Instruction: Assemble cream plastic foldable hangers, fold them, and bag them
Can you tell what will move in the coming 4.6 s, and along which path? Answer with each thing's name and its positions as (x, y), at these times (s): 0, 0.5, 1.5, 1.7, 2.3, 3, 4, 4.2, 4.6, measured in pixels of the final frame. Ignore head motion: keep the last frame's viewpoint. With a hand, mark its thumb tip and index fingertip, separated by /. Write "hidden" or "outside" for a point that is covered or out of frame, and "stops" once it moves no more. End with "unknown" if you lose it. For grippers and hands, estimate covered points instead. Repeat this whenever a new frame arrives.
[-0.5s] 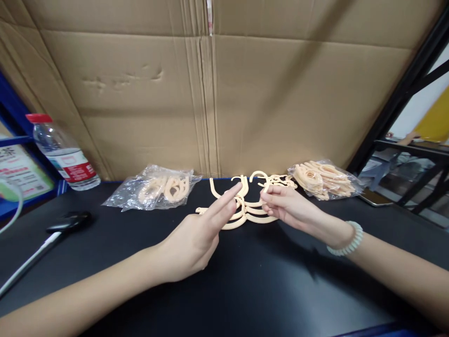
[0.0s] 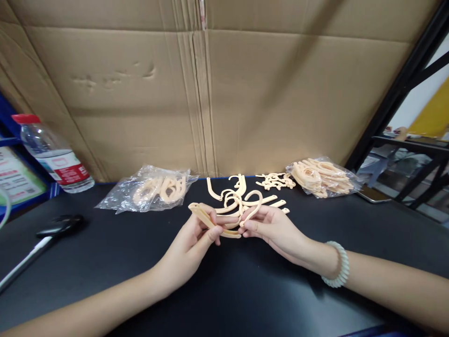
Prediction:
cream plastic hanger arm: (213, 226) (213, 236) (213, 235) (210, 228) (204, 225) (206, 225) (202, 224) stops
cream plastic hanger hook: (255, 201) (245, 208) (248, 212) (250, 210) (226, 213) (227, 212) (224, 214) (221, 219) (219, 225)
cream plastic hanger arm: (243, 184) (243, 184) (243, 184) (243, 184) (243, 184) (243, 184) (257, 184) (256, 182) (251, 204)
left hand: (225, 224)/(219, 227) (222, 238)/(217, 241) (224, 236)/(219, 240) (221, 225)/(213, 226) (234, 230)/(224, 230) (233, 230)/(224, 230) (232, 235)/(223, 230) (234, 241)/(222, 234) (236, 245)/(227, 238)
right hand: (243, 227)/(244, 223) (242, 231)/(242, 235) (238, 232)/(242, 235) (239, 229)/(243, 231) (250, 194)/(244, 191) (253, 196)/(240, 189) (269, 180)/(263, 182) (261, 198)/(262, 179) (241, 228)/(242, 222)

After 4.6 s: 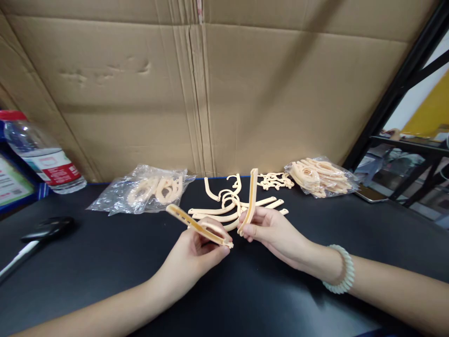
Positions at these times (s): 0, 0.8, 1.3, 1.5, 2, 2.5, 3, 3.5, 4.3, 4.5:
cream plastic hanger arm: (199, 227) (197, 228) (196, 229) (196, 227) (198, 229) (198, 226) (202, 218) (199, 216) (191, 243) (193, 242)
cream plastic hanger hook: (217, 227) (228, 226) (217, 230) (219, 229) (216, 230) (219, 228) (230, 215) (230, 204) hidden hidden
cream plastic hanger arm: (251, 206) (247, 211) (245, 214) (246, 215) (244, 218) (244, 223) (246, 215) (258, 210) (232, 246) (234, 245)
left hand: (235, 248)/(225, 241) (236, 246)/(233, 244) (234, 248)/(230, 246) (234, 247)/(229, 244) (233, 249)/(227, 247) (229, 249)/(222, 244) (233, 240)/(227, 239) (208, 215)/(199, 215) (202, 212)/(189, 218) (205, 211)/(189, 218)
right hand: (240, 230)/(241, 223) (237, 232)/(233, 230) (236, 236)/(230, 232) (236, 234)/(229, 232) (234, 240)/(227, 239) (231, 255)/(226, 244) (230, 241)/(230, 237) (262, 202)/(264, 204) (242, 256)/(230, 246) (239, 256)/(239, 249)

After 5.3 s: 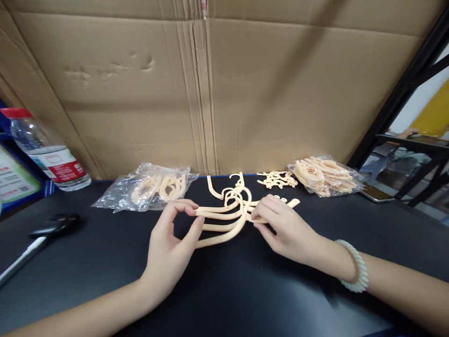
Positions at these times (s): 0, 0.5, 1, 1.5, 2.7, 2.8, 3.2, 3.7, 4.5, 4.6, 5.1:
cream plastic hanger arm: (216, 241) (229, 229) (226, 222) (227, 219) (228, 219) (228, 219) (228, 219) hidden hidden hidden hidden
cream plastic hanger arm: (257, 220) (260, 227) (255, 218) (254, 216) (272, 224) stops
cream plastic hanger arm: (212, 190) (212, 190) (212, 190) (212, 190) (212, 190) (212, 190) (208, 184) (211, 219) (202, 220) (201, 220) (211, 217)
cream plastic hanger hook: (236, 177) (236, 177) (236, 177) (236, 177) (236, 177) (236, 177) (236, 177) (236, 177) (243, 173) (243, 179) (243, 200)
left hand: (202, 216)/(195, 218) (226, 251)/(234, 244) (226, 252)/(235, 237) (224, 251)/(233, 233) (224, 247)/(233, 218) (223, 246)/(234, 224) (216, 233)/(226, 221) (223, 216)/(224, 228) (232, 235)/(221, 221) (232, 239)/(221, 220) (233, 245)/(225, 230)
right hand: (259, 222)/(255, 227) (253, 227)/(250, 209) (253, 220)/(248, 204) (253, 218)/(247, 204) (238, 179)/(233, 179) (226, 186)/(226, 187) (219, 187)/(220, 190) (228, 210)/(239, 221) (253, 165)/(247, 168) (262, 172)/(255, 174) (242, 221)/(242, 221)

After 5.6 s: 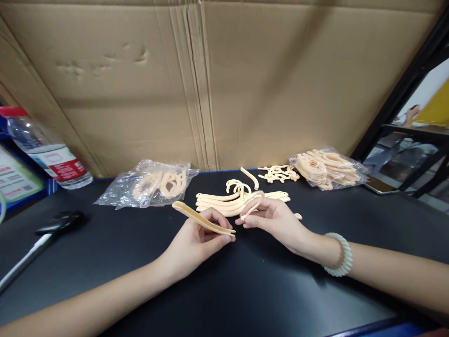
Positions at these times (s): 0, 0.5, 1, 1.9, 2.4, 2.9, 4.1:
cream plastic hanger arm: (203, 222) (198, 239) (197, 249) (198, 239) (199, 239) (206, 224) (199, 218)
cream plastic hanger hook: (253, 202) (248, 211) (245, 214) (240, 208) (244, 216) (243, 214) (221, 208)
left hand: (234, 237)/(225, 232) (235, 240)/(226, 239) (235, 244)/(225, 242) (237, 245)/(223, 243) (238, 245)/(222, 243) (246, 238)/(234, 236) (236, 233)/(228, 229)
right hand: (242, 221)/(245, 215) (237, 233)/(239, 233) (236, 238)/(239, 238) (232, 238)/(239, 235) (231, 236)/(239, 237) (232, 238)/(246, 241) (260, 186)/(254, 182)

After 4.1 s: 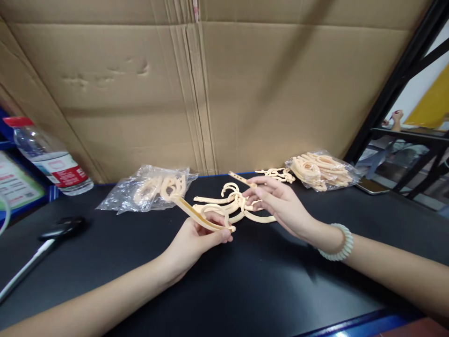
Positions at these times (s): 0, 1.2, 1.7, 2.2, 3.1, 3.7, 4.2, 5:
cream plastic hanger hook: (220, 210) (223, 217) (223, 214) (227, 215) (220, 225) (224, 213) (222, 204) (228, 183)
cream plastic hanger arm: (246, 182) (246, 202) (246, 201) (245, 203) (245, 204) (242, 204) (257, 215) (253, 216)
left hand: (235, 233)/(227, 229) (238, 234)/(234, 234) (236, 234)/(230, 234) (239, 238)/(231, 236) (237, 239)/(234, 234) (234, 234)/(229, 229) (230, 225)/(221, 220) (216, 218)/(204, 205)
right hand: (256, 189)/(251, 184) (237, 228)/(236, 223) (236, 227)/(234, 225) (236, 230)/(234, 228) (235, 231)/(234, 229) (234, 234)/(236, 230) (257, 191)/(263, 201) (249, 220)/(255, 225)

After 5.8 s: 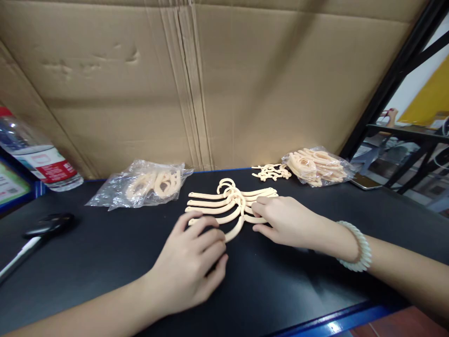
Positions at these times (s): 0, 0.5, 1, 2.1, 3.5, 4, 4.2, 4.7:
cream plastic hanger arm: (229, 236) (220, 209) (218, 198) (234, 188) (228, 193) (225, 196) (226, 196) (228, 192)
cream plastic hanger hook: (236, 196) (232, 184) (229, 177) (240, 169) (234, 168) stops
cream plastic hanger arm: (255, 220) (244, 204) (240, 193) (255, 182) (255, 177) (256, 181) stops
bunch of assembled cream hangers: (234, 199) (231, 191) (228, 183) (239, 175) (237, 174) stops
left hand: (220, 256)/(234, 256) (218, 237)/(227, 213) (219, 231)/(219, 202) (238, 204)/(236, 184) (228, 199)/(233, 193) (226, 200)/(231, 196) (226, 200)/(231, 196) (225, 194)/(228, 196)
right hand: (256, 225)/(259, 222) (248, 206)/(243, 192) (239, 200)/(236, 182) (250, 188)/(247, 174) (261, 175)/(254, 177) (276, 177)/(268, 177) (274, 176)/(268, 178) (299, 154)/(294, 153)

